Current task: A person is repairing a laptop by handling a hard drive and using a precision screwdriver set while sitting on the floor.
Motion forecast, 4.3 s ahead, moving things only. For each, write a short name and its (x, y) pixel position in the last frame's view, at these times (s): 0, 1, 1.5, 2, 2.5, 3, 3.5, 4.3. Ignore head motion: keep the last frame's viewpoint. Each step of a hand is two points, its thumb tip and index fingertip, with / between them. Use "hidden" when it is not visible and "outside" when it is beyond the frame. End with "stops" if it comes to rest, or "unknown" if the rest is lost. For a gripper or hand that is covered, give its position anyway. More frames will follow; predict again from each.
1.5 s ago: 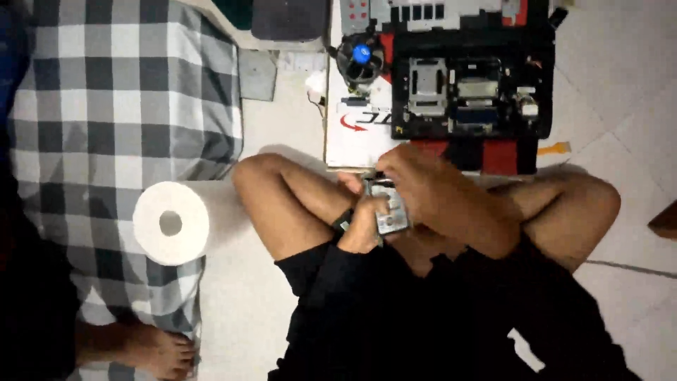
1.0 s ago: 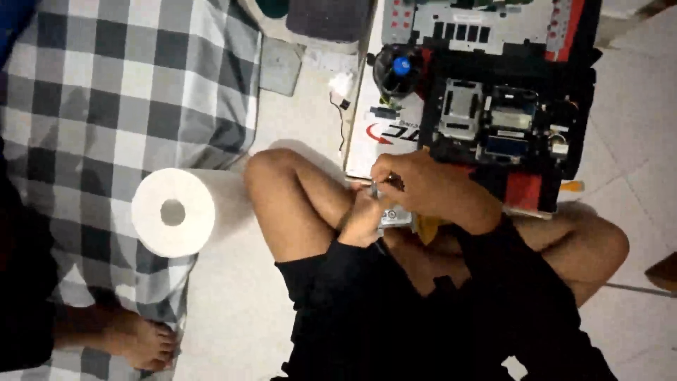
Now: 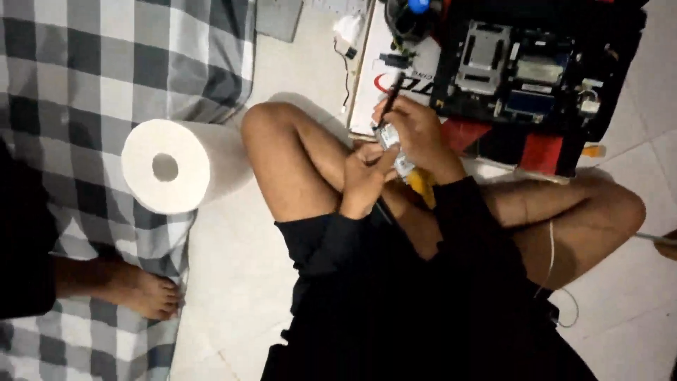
black precision screwdriver: (391, 98) (388, 90) (387, 93) (385, 88) (387, 86) (386, 90) (391, 87) (399, 83)
left hand: (398, 149)/(392, 152) (393, 104)/(402, 80) (404, 107)/(397, 88) (398, 101)/(407, 65) (394, 99)/(394, 78) (395, 104)/(393, 81) (380, 102)/(381, 72) (377, 133)/(377, 121)
right hand: (387, 113)/(376, 113) (387, 114)/(378, 104) (383, 118)/(384, 102) (383, 112)/(375, 111) (386, 112)/(378, 102) (380, 114)/(378, 103) (383, 109)/(384, 112) (393, 105)/(381, 95)

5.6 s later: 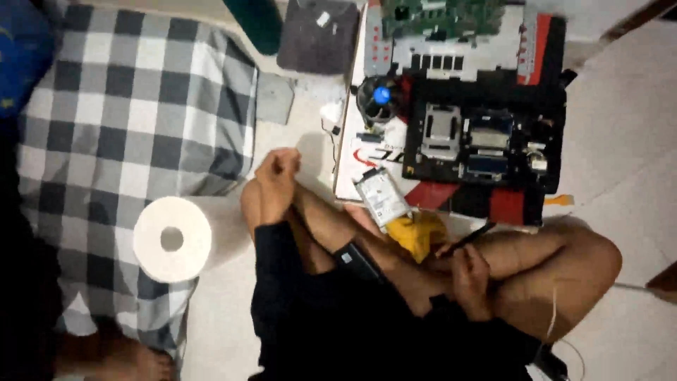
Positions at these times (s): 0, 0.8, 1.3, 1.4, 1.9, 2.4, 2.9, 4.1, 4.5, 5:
silver laptop hard drive: (382, 197) (382, 197) (382, 197) (382, 197) (382, 197) (382, 197) (374, 205) stops
black precision screwdriver: (468, 239) (453, 245) (450, 250) (450, 250) (448, 254) (447, 249) (421, 172) (388, 166) (384, 162) (380, 157)
left hand: (294, 156)/(297, 157) (307, 158)/(308, 159) (311, 86)/(319, 74) (313, 78)/(321, 66) (321, 80)/(327, 67) (315, 134)/(316, 126) (397, 240)/(350, 181) (396, 241)/(359, 189) (374, 202)/(357, 174) (378, 158)/(386, 146)
right hand: (456, 250)/(447, 243) (448, 254)/(443, 246) (446, 260)/(441, 250) (445, 261)/(440, 251) (442, 265)/(440, 255) (429, 257)/(430, 258) (401, 181)/(404, 177) (376, 176)/(376, 172) (376, 173)/(370, 168) (381, 174)/(370, 170)

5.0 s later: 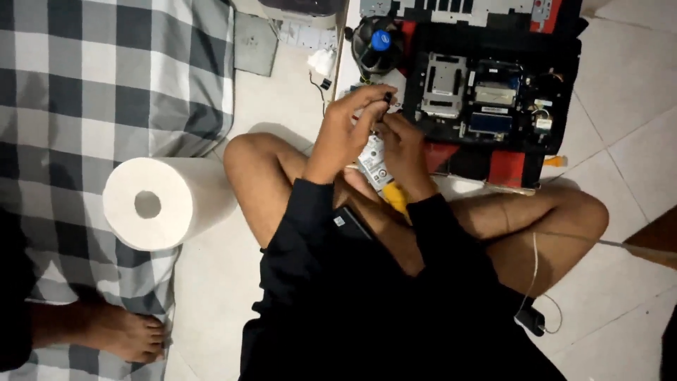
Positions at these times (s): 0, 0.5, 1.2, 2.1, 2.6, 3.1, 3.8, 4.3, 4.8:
black precision screwdriver: (385, 105) (383, 98) (389, 120) (386, 117) (385, 113) (382, 112) (385, 112) (386, 112) (401, 132)
left hand: (385, 105)/(395, 90) (386, 107)/(391, 91) (393, 109)/(405, 105) (393, 109)/(399, 115) (391, 110)/(394, 106) (387, 105)/(401, 94) (389, 108)/(398, 103) (393, 112)/(399, 103) (371, 147)/(372, 137)
right hand: (383, 126)/(371, 120) (380, 129)/(378, 118) (382, 134)/(381, 134) (378, 130)/(380, 137) (382, 125)/(382, 120) (382, 124)/(376, 123) (379, 128)/(377, 122) (380, 131)/(372, 128) (388, 137)/(382, 132)

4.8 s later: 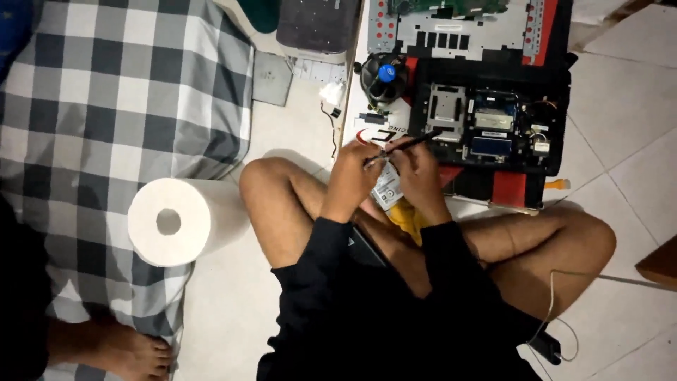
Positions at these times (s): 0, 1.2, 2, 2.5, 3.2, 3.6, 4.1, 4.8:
silver laptop hard drive: (385, 183) (379, 174) (379, 172) (380, 171) (381, 168) (379, 172) (378, 176) (375, 169)
black precision screwdriver: (407, 144) (431, 132) (427, 129) (429, 129) (430, 128) (430, 131) (423, 134) (396, 157)
left hand: (380, 159)/(381, 149) (352, 134)/(356, 134) (316, 32)/(316, 35) (329, 22)/(330, 24) (319, 26)/(322, 30) (322, 31)/(322, 32) (331, 102)/(331, 102) (390, 207)/(356, 149)
right hand: (395, 150)/(390, 145) (410, 142)/(411, 134) (410, 139)/(411, 129) (412, 136)/(410, 128) (414, 137)/(412, 129) (411, 139)/(410, 130) (400, 147)/(403, 141) (379, 169)/(381, 165)

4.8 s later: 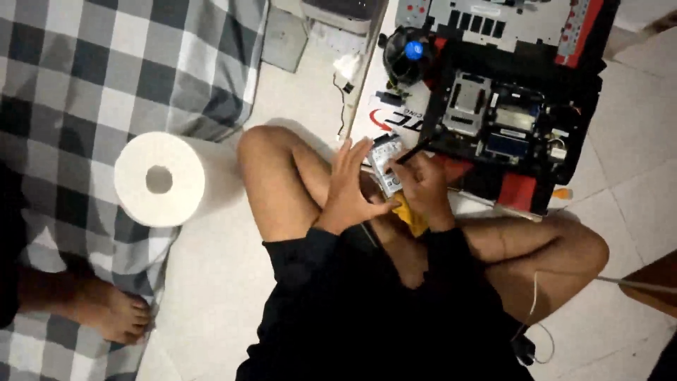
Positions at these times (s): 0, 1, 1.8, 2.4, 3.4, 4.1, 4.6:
black precision screwdriver: (411, 153) (402, 149) (395, 150) (384, 148) (395, 138) (382, 148) (382, 143)
left hand: (398, 205)/(371, 140) (401, 202)/(370, 139) (398, 199)/(372, 141) (397, 193)/(374, 142) stops
right hand: (393, 164)/(395, 160) (388, 163)/(389, 160) (386, 163)/(382, 163) (387, 160)/(386, 166) (383, 155)/(386, 155) (379, 156)/(380, 159) (382, 154)/(379, 159)

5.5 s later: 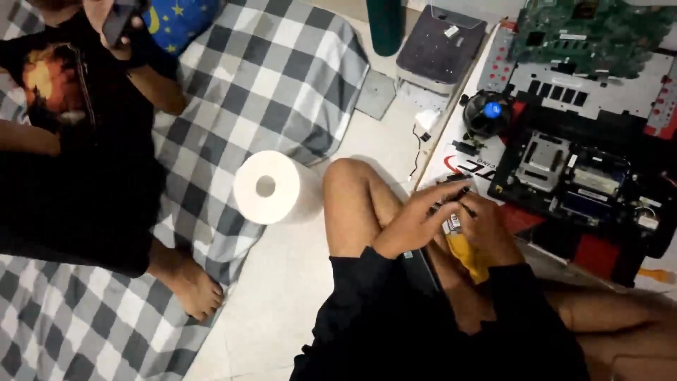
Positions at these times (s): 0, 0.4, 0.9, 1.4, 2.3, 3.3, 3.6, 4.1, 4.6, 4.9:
silver laptop hard drive: (452, 212) (451, 209) (454, 206) (454, 207) (460, 196) (458, 194) (460, 193) (463, 193) (462, 201) (467, 198)
black precision screwdriver: (457, 195) (454, 197) (455, 197) (447, 193) (437, 195) (433, 196) (420, 191) (417, 191) (446, 199) (451, 200)
left hand: (455, 208)/(467, 184) (456, 197)/(467, 187) (462, 195)/(475, 187) (455, 192)/(468, 187) (433, 203)/(433, 190) (426, 200)/(423, 196) (402, 191)/(410, 184) (403, 184)/(408, 179) (439, 211)/(442, 207) (444, 211)/(442, 208)
right hand: (459, 205)/(453, 209) (452, 206)/(454, 214) (446, 203)/(454, 201) (438, 205)/(450, 201) (453, 215)/(454, 211) (442, 216)/(440, 210) (440, 218)/(438, 210) (440, 215)/(436, 208) (440, 218)/(438, 208) (445, 214)/(440, 209)

